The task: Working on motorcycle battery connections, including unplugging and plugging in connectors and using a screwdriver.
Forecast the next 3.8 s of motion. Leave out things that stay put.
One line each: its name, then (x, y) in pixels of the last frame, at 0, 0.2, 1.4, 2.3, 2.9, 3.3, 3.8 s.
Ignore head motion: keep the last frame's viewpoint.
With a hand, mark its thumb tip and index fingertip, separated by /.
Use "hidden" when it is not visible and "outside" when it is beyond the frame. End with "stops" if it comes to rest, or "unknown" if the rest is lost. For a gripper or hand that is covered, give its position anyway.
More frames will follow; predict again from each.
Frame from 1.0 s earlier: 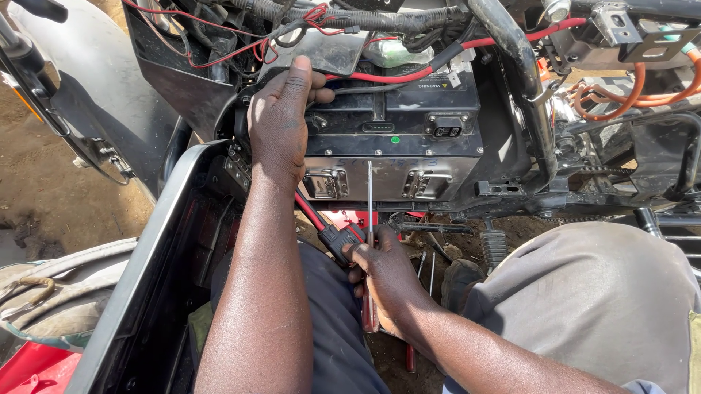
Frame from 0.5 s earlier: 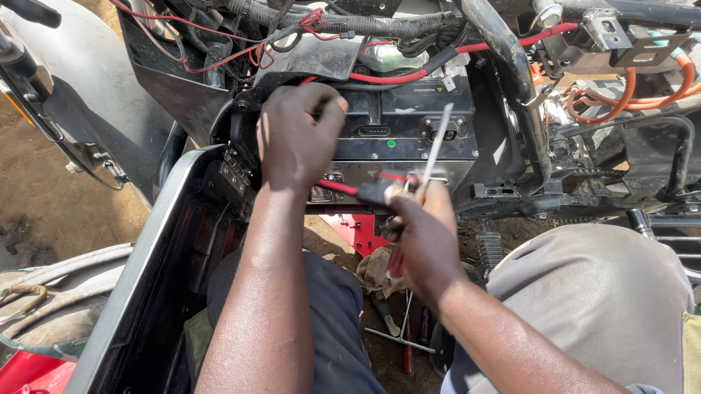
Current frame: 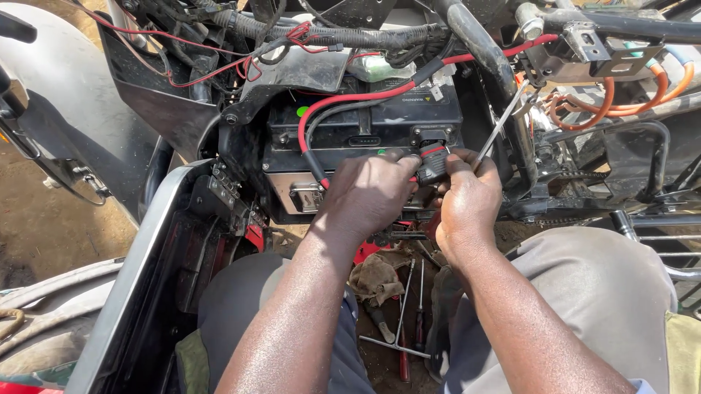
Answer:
red-handled screwdriver: (474, 166) (476, 163) (462, 172) (331, 128) (300, 120) (296, 112) (295, 108)
black battery plug with red cable: (430, 165) (434, 159) (434, 149) (430, 155) (430, 155) (430, 155) hidden
left hand: (417, 186)/(414, 174) (416, 179)/(417, 170) (426, 164)/(413, 146) (344, 106)/(360, 134) (302, 98)/(304, 125) (299, 100)/(296, 133) (301, 94)/(294, 134)
right hand: (450, 159)/(451, 155) (452, 157)/(453, 153) (439, 161)/(454, 144) (372, 223)/(365, 214) (353, 203)/(343, 140) (356, 326)/(328, 290) (368, 213)/(338, 203)

